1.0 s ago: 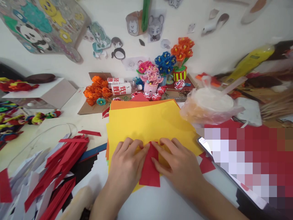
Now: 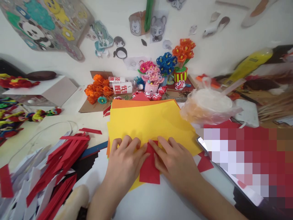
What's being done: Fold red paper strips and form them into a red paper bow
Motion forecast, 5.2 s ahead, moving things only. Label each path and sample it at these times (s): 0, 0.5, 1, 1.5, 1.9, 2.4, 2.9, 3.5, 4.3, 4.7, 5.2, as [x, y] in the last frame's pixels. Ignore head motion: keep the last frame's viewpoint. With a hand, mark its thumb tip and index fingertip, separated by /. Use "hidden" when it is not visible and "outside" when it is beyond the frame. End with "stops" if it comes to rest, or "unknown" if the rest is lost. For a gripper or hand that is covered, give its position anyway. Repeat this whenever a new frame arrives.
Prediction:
left hand: [146, 150]/[146, 151] [147, 151]/[148, 152] [143, 150]/[147, 149] [143, 150]/[146, 151] [143, 150]/[145, 150] [139, 152]/[140, 159] [146, 153]/[148, 148] [147, 153]/[148, 146] [146, 152]/[149, 148] [146, 153]/[149, 148] [148, 153]/[149, 145]
right hand: [157, 153]/[151, 142] [157, 153]/[150, 141] [157, 153]/[150, 141] [157, 152]/[150, 141] [157, 154]/[147, 141] [156, 153]/[147, 143] [160, 148]/[159, 143] [161, 151]/[153, 143] [163, 151]/[152, 143] [165, 152]/[152, 143] [165, 152]/[152, 144]

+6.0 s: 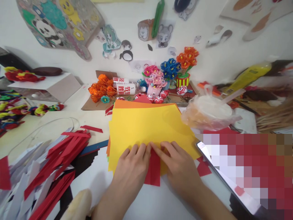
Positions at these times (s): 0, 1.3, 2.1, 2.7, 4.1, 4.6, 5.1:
small folded red paper strip: [153, 166] [151, 174] [148, 152] [152, 160] [150, 165] stops
left hand: [142, 156]/[149, 146] [153, 153]/[151, 155] [143, 142]/[141, 138] [143, 143]/[147, 143] [146, 151]/[151, 149] [142, 152]/[151, 150] [144, 150]/[151, 152]
right hand: [170, 157]/[153, 144] [160, 152]/[160, 154] [160, 159]/[165, 171] [164, 154]/[156, 147] [159, 155]/[152, 145] stops

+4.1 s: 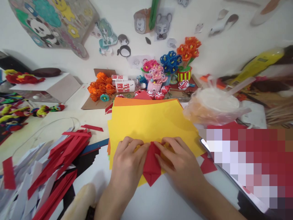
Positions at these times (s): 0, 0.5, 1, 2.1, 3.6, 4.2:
left hand: [147, 148]/[152, 146] [143, 150]/[152, 148] [144, 148]/[152, 150] [142, 150]/[151, 148] [143, 152]/[151, 150] [145, 152]/[152, 148]
right hand: [160, 152]/[154, 143] [160, 152]/[154, 143] [160, 153]/[152, 143] [159, 153]/[150, 143] [159, 147]/[161, 145] [163, 148]/[156, 144]

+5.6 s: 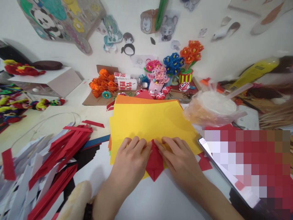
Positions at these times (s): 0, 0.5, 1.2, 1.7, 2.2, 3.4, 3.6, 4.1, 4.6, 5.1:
small folded red paper strip: [154, 160] [154, 160] [154, 160] [154, 160] [155, 161] [150, 162] [151, 155] [147, 149] [149, 152] [151, 151]
left hand: [147, 149]/[150, 149] [147, 149]/[151, 148] [149, 151]/[150, 152] [148, 151]/[153, 149] [149, 153]/[153, 149] [147, 149]/[147, 147] [146, 145]/[146, 142] [143, 147]/[142, 144] [143, 147]/[143, 145] [142, 148]/[143, 148]
right hand: [165, 151]/[154, 141] [163, 151]/[154, 142] [163, 154]/[153, 147] [164, 154]/[154, 147] [162, 152]/[155, 142] [153, 155]/[156, 148] [155, 143]/[158, 145] [158, 147]/[161, 149] [159, 148]/[163, 150] [161, 145]/[160, 147]

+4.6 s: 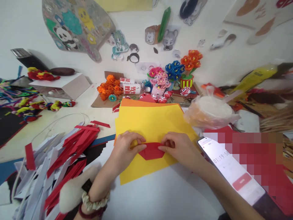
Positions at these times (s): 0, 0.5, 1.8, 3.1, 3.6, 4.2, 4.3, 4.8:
left hand: [145, 146]/[145, 144] [144, 146]/[145, 147] [143, 144]/[149, 144] [148, 149]/[152, 147] [149, 150]/[153, 144] [133, 149]/[153, 144] [132, 149]/[152, 143] [127, 145]/[142, 144]
right hand: [160, 147]/[164, 149] [162, 145]/[161, 147] [164, 141]/[158, 145] [165, 145]/[160, 144] [163, 147]/[160, 149] [178, 150]/[160, 144] stops

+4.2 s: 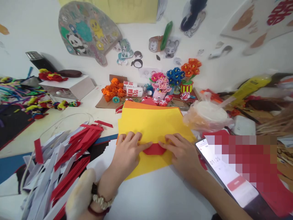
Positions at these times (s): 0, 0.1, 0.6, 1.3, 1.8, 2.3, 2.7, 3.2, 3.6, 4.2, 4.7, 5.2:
small folded red paper strip: [154, 149] [155, 149] [153, 149] [154, 143] [154, 146] stops
left hand: [134, 148]/[153, 144] [133, 148]/[152, 143] [129, 144]/[143, 143] [147, 145]/[150, 141] [147, 150]/[149, 150] [145, 148]/[148, 149] [145, 148]/[146, 150] [146, 149]/[145, 153] [145, 149]/[145, 153] [145, 148]/[144, 151] [145, 151]/[158, 152] [131, 155]/[148, 153]
right hand: [177, 151]/[160, 145] [177, 151]/[161, 145] [176, 150]/[162, 146] [164, 151]/[160, 144] [168, 151]/[160, 146] [168, 150]/[160, 144] [163, 146]/[162, 146] [163, 145]/[160, 139] [163, 143]/[160, 139] [163, 143]/[161, 139] [164, 143]/[161, 135] [164, 144]/[160, 130]

